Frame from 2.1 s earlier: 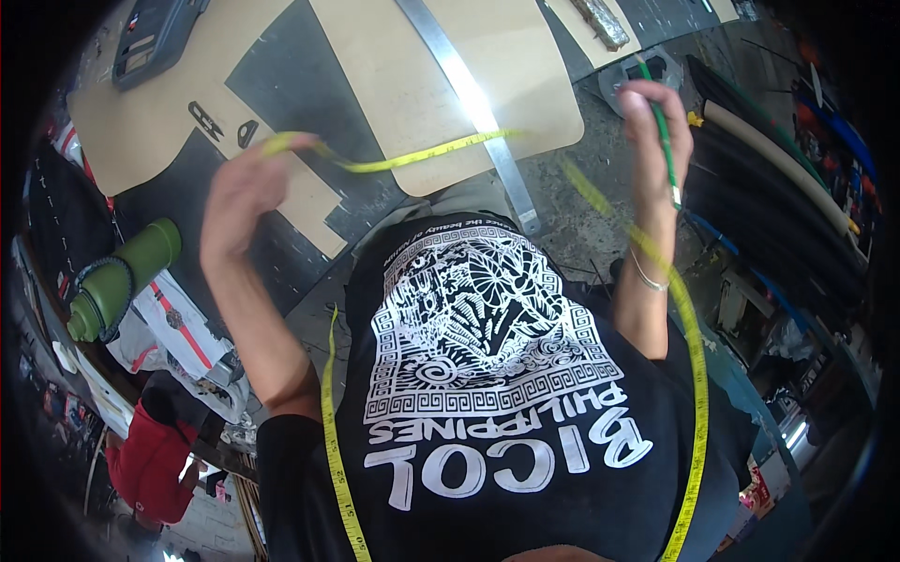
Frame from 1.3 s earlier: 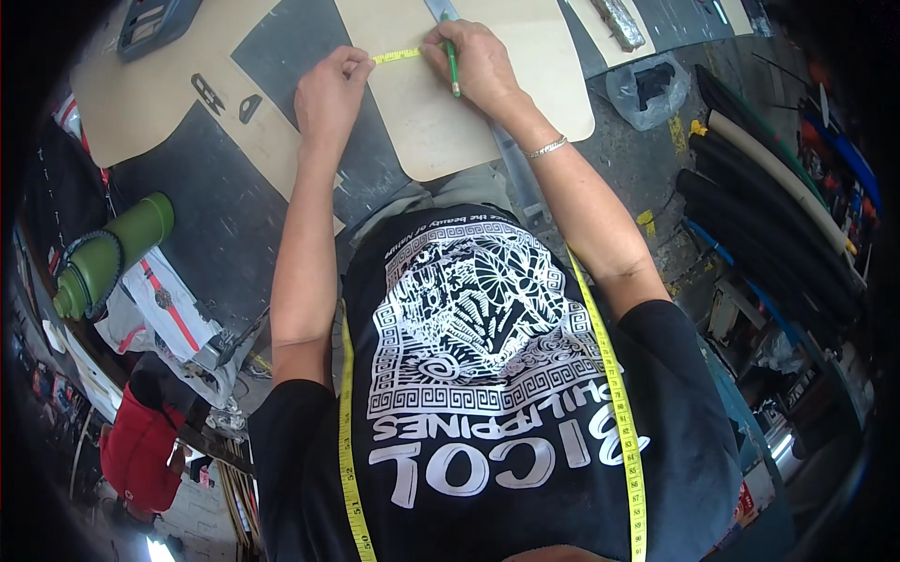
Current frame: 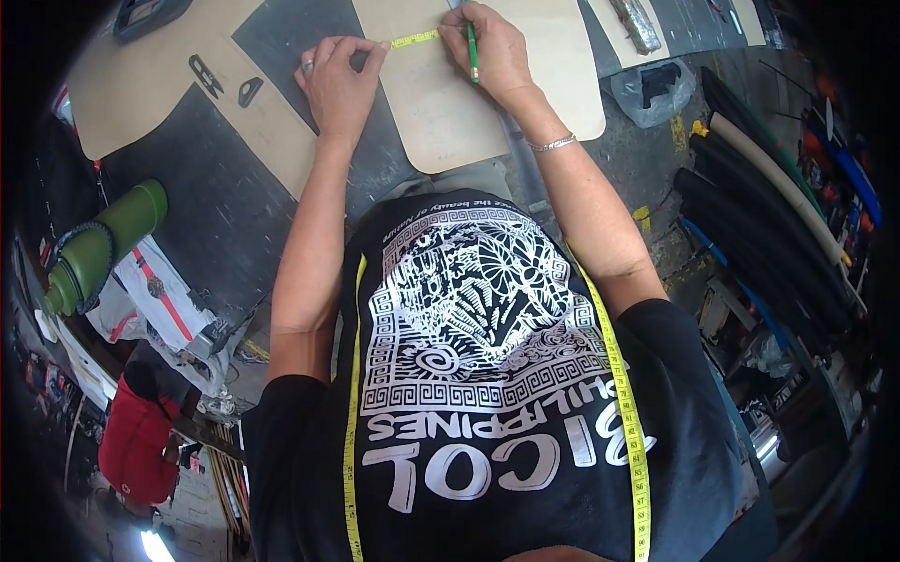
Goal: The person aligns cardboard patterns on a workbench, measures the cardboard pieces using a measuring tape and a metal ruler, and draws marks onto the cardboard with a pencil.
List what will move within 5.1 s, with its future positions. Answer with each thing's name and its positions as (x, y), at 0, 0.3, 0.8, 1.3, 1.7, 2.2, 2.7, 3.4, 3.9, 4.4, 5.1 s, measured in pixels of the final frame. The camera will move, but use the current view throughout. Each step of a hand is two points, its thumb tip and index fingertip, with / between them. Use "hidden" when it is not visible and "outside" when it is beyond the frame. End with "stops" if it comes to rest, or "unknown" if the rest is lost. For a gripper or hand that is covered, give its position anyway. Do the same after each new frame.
green pencil: (472, 51) (467, 50) (463, 12) (454, 13) (452, 13) (485, 10) (475, 11) (575, 70) (510, 118) (471, 172) (546, 162)
long metal ruler: (513, 135) (513, 135) (513, 135) (513, 135) (513, 135) (513, 135) (513, 135) (513, 135) (433, 39) (402, 37) (441, 58)
left hand: (390, 49)/(374, 52) (390, 49)/(376, 52) (389, 50)/(375, 52) (390, 51)/(376, 52) (392, 49)/(377, 51) (389, 50)/(375, 53) (390, 51)/(376, 53) (412, 61)/(394, 40) (446, 184)/(425, 117) (380, 101)/(354, 74) (437, 80)/(425, 18)
right hand: (460, 24)/(465, 24) (463, 17)/(459, 8) (432, 19)/(437, 18) (432, 23)/(437, 21) (431, 23)/(437, 22) (452, 17)/(458, 18) (452, 17)/(463, 20) (548, 34)/(540, 26) (488, 104)/(502, 84) (454, 163)/(462, 129) (538, 135)/(532, 125)

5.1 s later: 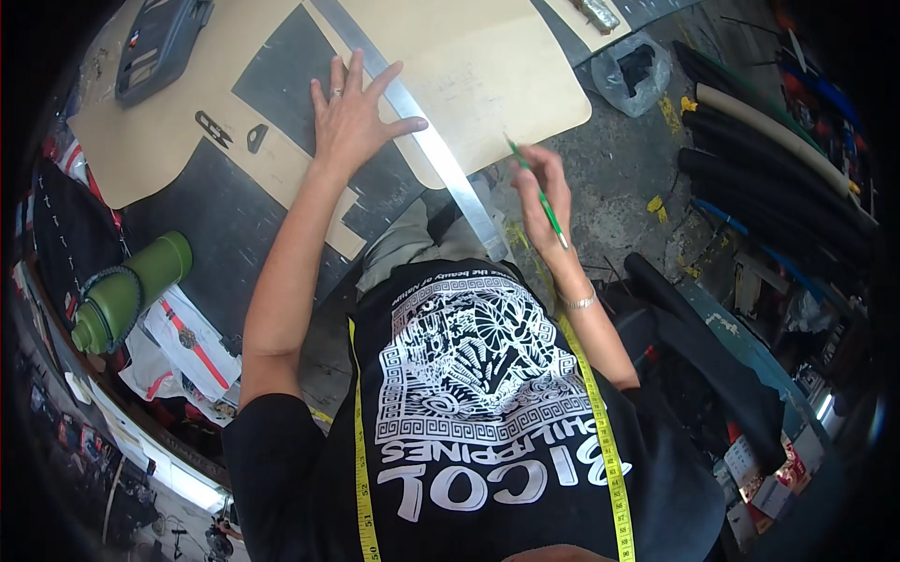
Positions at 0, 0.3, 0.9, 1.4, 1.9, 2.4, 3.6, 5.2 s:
green pencil: (539, 194) (463, 120) (469, 128) (469, 133) (464, 135) (468, 111) (484, 120) (462, 100)
long metal ruler: (413, 119) (418, 132) (427, 133) (430, 137) (428, 140) hidden (448, 143) (448, 146)
left hand: (423, 122)/(400, 60) (414, 124)/(370, 46) (424, 127)/(385, 49) (421, 125)/(385, 48) (432, 126)/(399, 35) unknown
right hand: (528, 169)/(521, 158) (438, 111)/(445, 107) (445, 119)/(451, 114) (443, 122)/(452, 118) (444, 124)/(453, 121) (442, 103)/(447, 100) (462, 110)/(468, 107) (437, 94)/(442, 87)

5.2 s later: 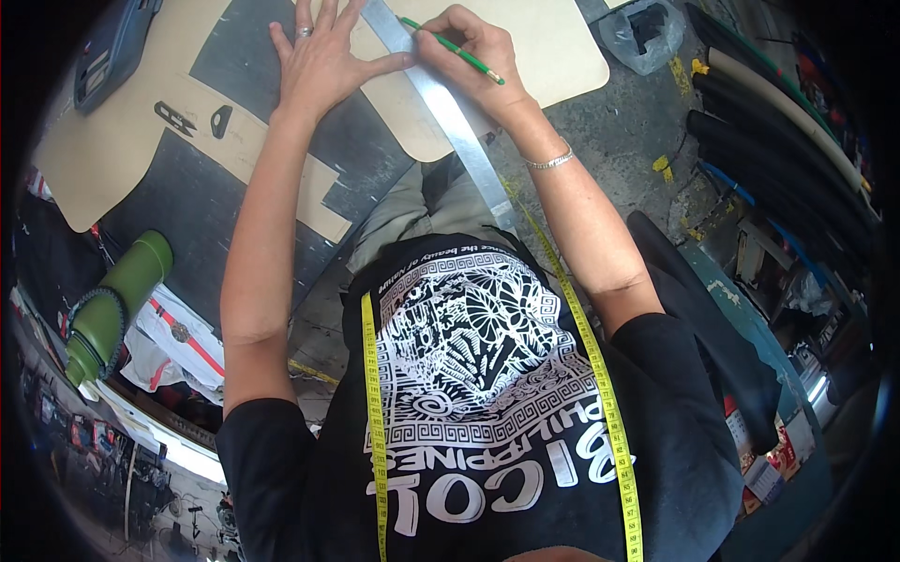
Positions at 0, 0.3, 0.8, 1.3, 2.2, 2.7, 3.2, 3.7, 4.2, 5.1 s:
green pencil: (454, 49) (478, 44) (548, 159) (610, 124) (483, 13) (464, 52) (444, 50) (446, 55) (476, 32) (466, 45)
long metal ruler: (437, 98) (449, 80) (468, 53) (491, 13) outside stops
right hand: (424, 43)/(430, 36) (443, 31)/(451, 34) (521, 155)/(544, 127) (587, 111)/(609, 92) (439, 11)/(425, 1) (409, 47)/(416, 33) (382, 54)/(397, 51) (386, 49)/(398, 51) (409, 33)/(419, 36) (405, 38)/(417, 42)

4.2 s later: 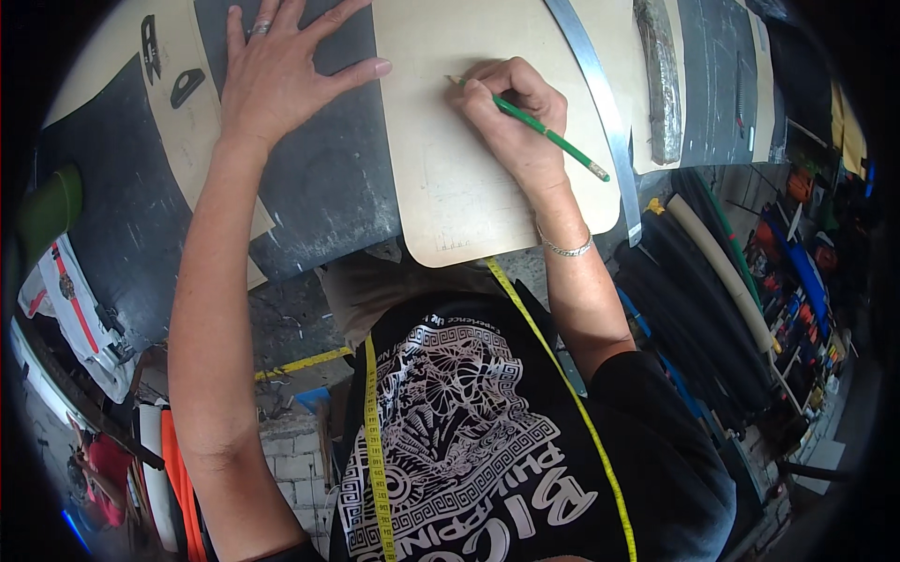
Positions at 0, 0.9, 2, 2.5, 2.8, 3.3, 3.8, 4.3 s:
green pencil: (532, 125) (517, 132) (536, 133) (531, 140) (497, 162) (500, 163) (519, 165) (515, 168)
right hand: (472, 87)/(480, 96) (465, 90)/(474, 101) (486, 92)/(493, 102) (475, 105)/(488, 97) (436, 133)/(452, 137) (438, 132)/(457, 139) (456, 130)/(473, 140) (459, 130)/(474, 141)

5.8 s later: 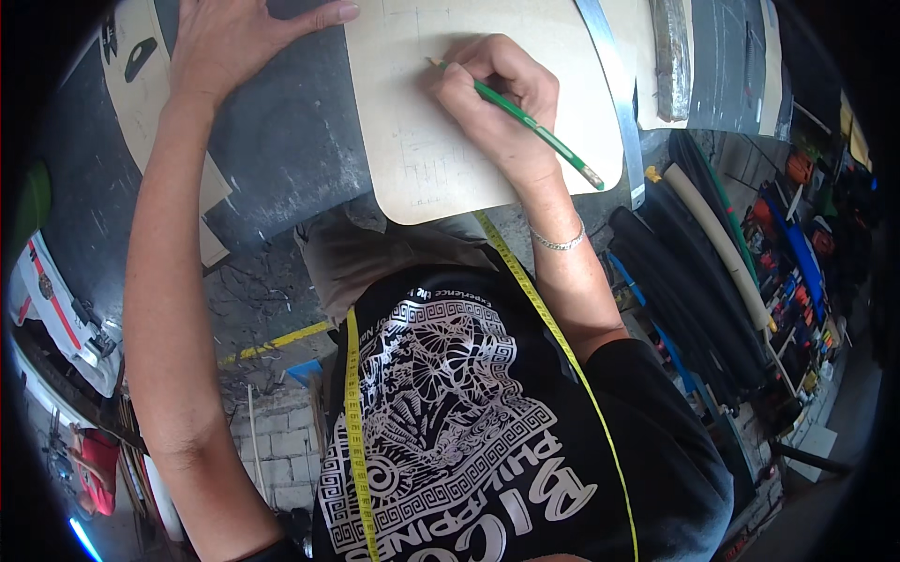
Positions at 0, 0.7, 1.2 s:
left hand: (359, 19)/outside (340, 23)/outside unknown
right hand: (454, 76)/(473, 89) (470, 73)/(489, 88) (477, 70)/(488, 84)

